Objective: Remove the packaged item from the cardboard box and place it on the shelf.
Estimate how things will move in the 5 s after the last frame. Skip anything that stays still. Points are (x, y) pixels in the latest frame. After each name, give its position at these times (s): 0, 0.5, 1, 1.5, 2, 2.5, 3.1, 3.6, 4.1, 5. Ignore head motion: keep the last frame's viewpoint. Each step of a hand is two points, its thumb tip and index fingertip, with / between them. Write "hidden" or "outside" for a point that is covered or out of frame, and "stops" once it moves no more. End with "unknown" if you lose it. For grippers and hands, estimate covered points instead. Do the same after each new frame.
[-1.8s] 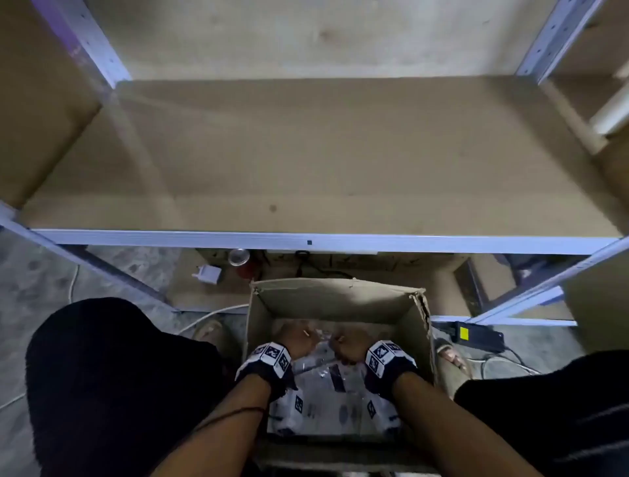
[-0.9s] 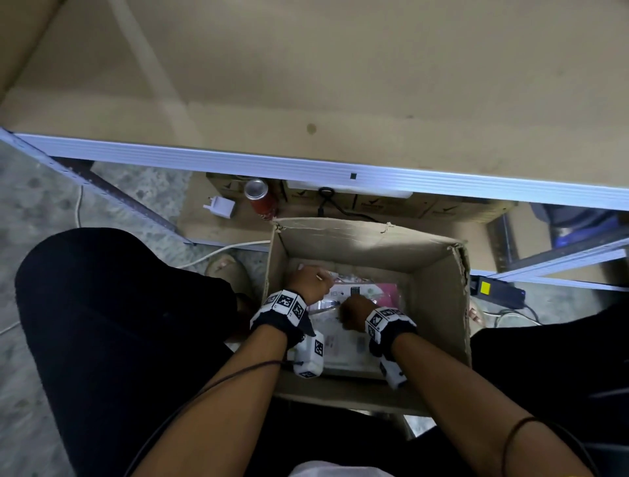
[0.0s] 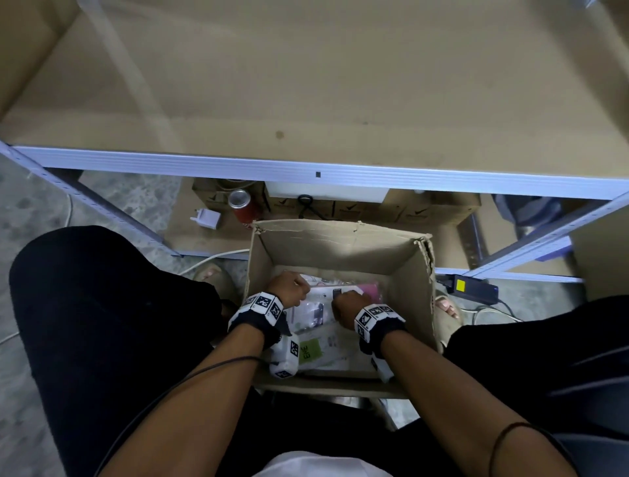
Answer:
cream EVE packet bunch with grey ovals: (319, 346) (329, 303) (352, 271) (350, 267) (351, 263) (343, 257) (339, 271) (359, 262) (448, 231) (303, 94)
purple and white packet bunch: hidden hidden (335, 317) (331, 331) (343, 313) (345, 319) (345, 315) (344, 301) (316, 236) (203, 85)
left hand: (305, 289)/(309, 295) (299, 279)/(300, 286) (314, 294)/(316, 292) (308, 311)/(309, 300) (322, 296)/(321, 292) (326, 307)/(332, 305) (323, 297)/(334, 302) (335, 274)/(330, 275) (294, 196)/(288, 188) (173, 79)/(169, 79)
right hand: (344, 310)/(340, 306) (358, 288)/(355, 292) (374, 259)/(371, 257) (373, 257)/(367, 255) (377, 255)/(367, 246) (374, 254)/(358, 231) (367, 257)/(353, 246) (378, 244)/(366, 243) (440, 165)/(423, 164) (326, 87)/(335, 96)

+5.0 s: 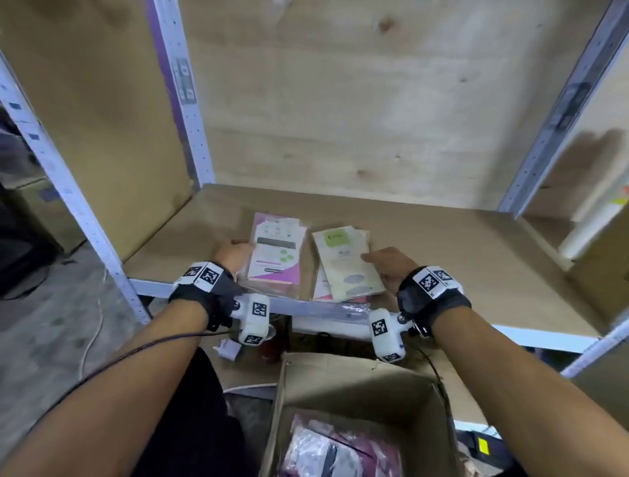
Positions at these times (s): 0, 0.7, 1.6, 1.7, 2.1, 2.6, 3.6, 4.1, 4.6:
cream EVE packet bunch with grey ovals: (346, 263) (296, 224) (269, 221) stops
purple and white packet bunch: (275, 250) (255, 214) (236, 200) (238, 200) (234, 227) stops
left hand: (255, 245)/(254, 245) (244, 221)/(237, 210) (236, 206)/(230, 197) (239, 209)/(229, 195) (274, 256)/(277, 251) (347, 390)/(349, 394) (335, 449)/(332, 461) (344, 440)/(343, 449) (341, 442)/(336, 452)
right hand: (363, 259)/(366, 264) (306, 224)/(307, 224) (287, 225)/(293, 215) (295, 230)/(296, 225) (342, 283)/(332, 278) (406, 410)/(398, 405) outside outside outside

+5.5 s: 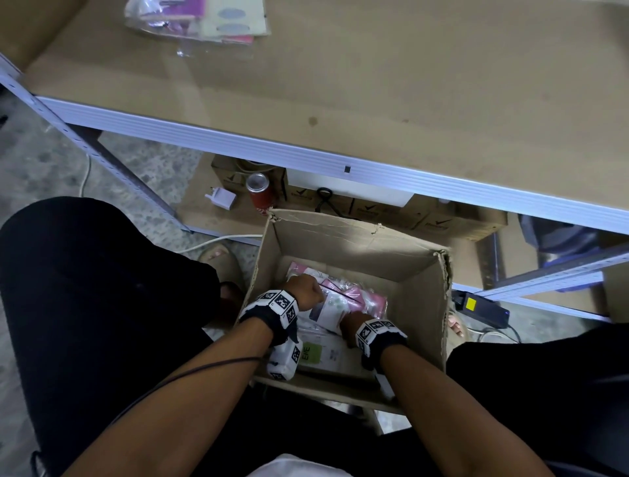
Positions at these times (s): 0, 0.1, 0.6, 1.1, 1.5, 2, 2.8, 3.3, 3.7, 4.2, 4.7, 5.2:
cream EVE packet bunch with tan ovals: (326, 354) (333, 352) (355, 302) (365, 281) (363, 278) (365, 278) (354, 275) (342, 260) (412, 266) (557, 224) (427, 55) outside
teal and white packet bunch: hidden hidden (338, 356) (338, 356) (342, 361) (337, 352) (334, 357) (348, 332) (360, 305) (381, 150) (272, 13) outside
left hand: (319, 295)/(319, 302) (317, 297)/(320, 305) (311, 301)/(306, 301) (326, 331)/(322, 317) (321, 343)/(322, 333) (309, 330)/(313, 310) (313, 336)/(314, 328) (322, 303)/(326, 305) (337, 254)/(338, 259) (304, 96)/(309, 94) (212, 6)/(221, 14) outside
right hand: (348, 340)/(347, 322) (352, 332)/(348, 318) (378, 301)/(375, 296) (394, 282)/(396, 282) (389, 280)/(392, 282) (388, 278)/(389, 280) (381, 269)/(381, 269) (378, 241)/(373, 236) (443, 230)/(435, 228) (572, 154)/(577, 144) (471, 64)/(471, 76) outside

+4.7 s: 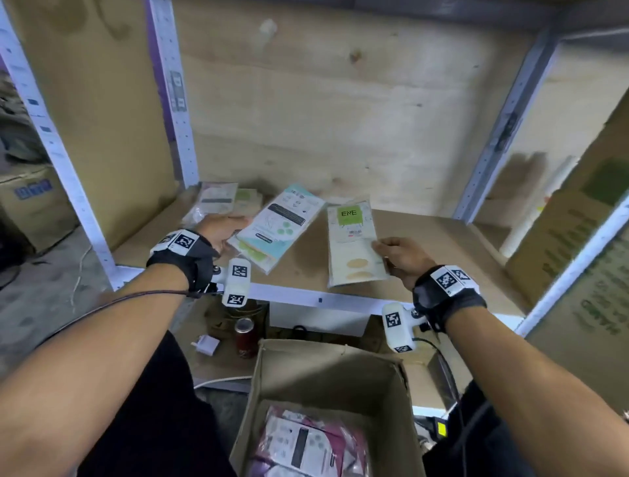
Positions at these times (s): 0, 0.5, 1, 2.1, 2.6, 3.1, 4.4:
cream EVE packet bunch with tan ovals: (353, 242) (278, 205) (253, 205) (251, 214) stops
teal and white packet bunch: (279, 225) (231, 192) (214, 199) (214, 208) stops
left hand: (250, 223)/(251, 225) (210, 195)/(212, 200) (188, 204)/(184, 207) (257, 238)/(260, 238) (309, 351)/(307, 355) (301, 404)/(300, 413) (293, 411)/(289, 420)
right hand: (373, 245)/(374, 249) (293, 208)/(291, 211) (265, 208)/(269, 210) (302, 268)/(305, 274) (356, 365)/(356, 371) (343, 404)/(338, 410) (319, 439)/(312, 423)

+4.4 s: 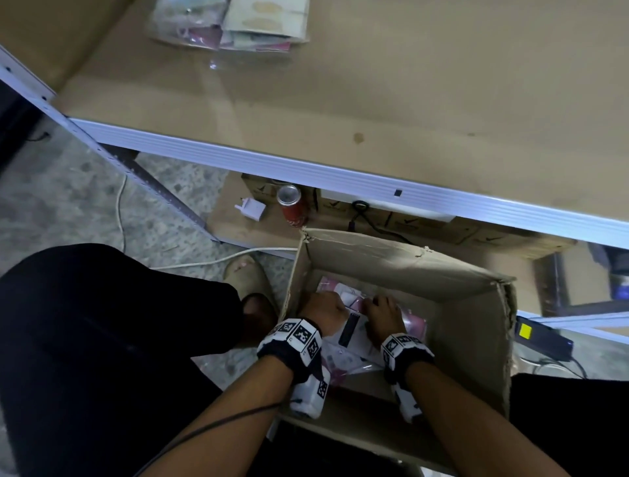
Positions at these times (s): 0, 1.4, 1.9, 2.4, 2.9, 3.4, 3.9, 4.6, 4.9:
pink and white packet bunch: (352, 331) (383, 372) (403, 326) (409, 306) (417, 293) (410, 291) (393, 299) (424, 350) (467, 379)
pink and white packet bunch: hidden hidden hidden (370, 346) (375, 342) (367, 349) (378, 355) (389, 392) (401, 406)
left hand: (342, 305)/(338, 310) (367, 315)/(363, 319) unknown
right hand: (371, 323)/(365, 305) (404, 349)/(401, 345) (421, 325)/(422, 318) (438, 308)/(431, 300) (449, 284)/(440, 276) (441, 281)/(431, 277) (416, 280)/(410, 266) (440, 290)/(429, 292) (486, 287)/(469, 293)

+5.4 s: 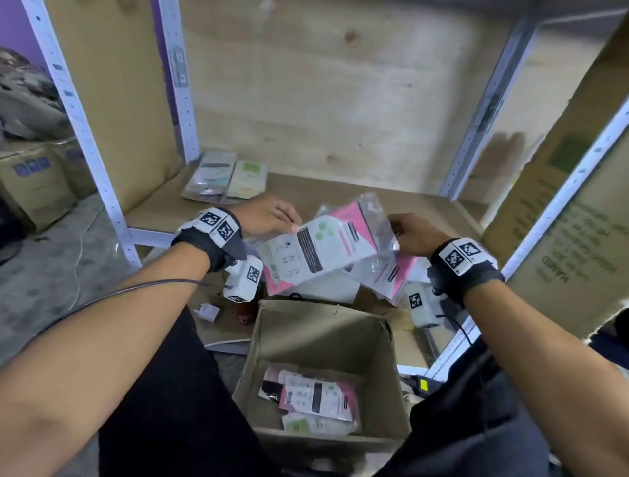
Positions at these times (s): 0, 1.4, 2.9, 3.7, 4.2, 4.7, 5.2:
pink and white packet bunch: (385, 270) (252, 170) (260, 184) (260, 184) (260, 184) hidden hidden
pink and white packet bunch: (319, 244) (211, 164) (222, 180) (222, 180) (222, 180) hidden hidden
pink and white plastic packet: (316, 397) (316, 397) (316, 397) (316, 397) (314, 393) (308, 394) (302, 383)
left hand: (297, 229)/(299, 226) (196, 165)/(195, 168) (289, 263)/(290, 261) (305, 346)/(311, 356) (292, 360)/(290, 368) stops
right hand: (388, 240)/(384, 236) (269, 179)/(267, 184) (331, 275)/(329, 276) (339, 353)/(340, 358) (332, 367)/(333, 373) (327, 382)/(320, 371) (326, 390)/(321, 387)

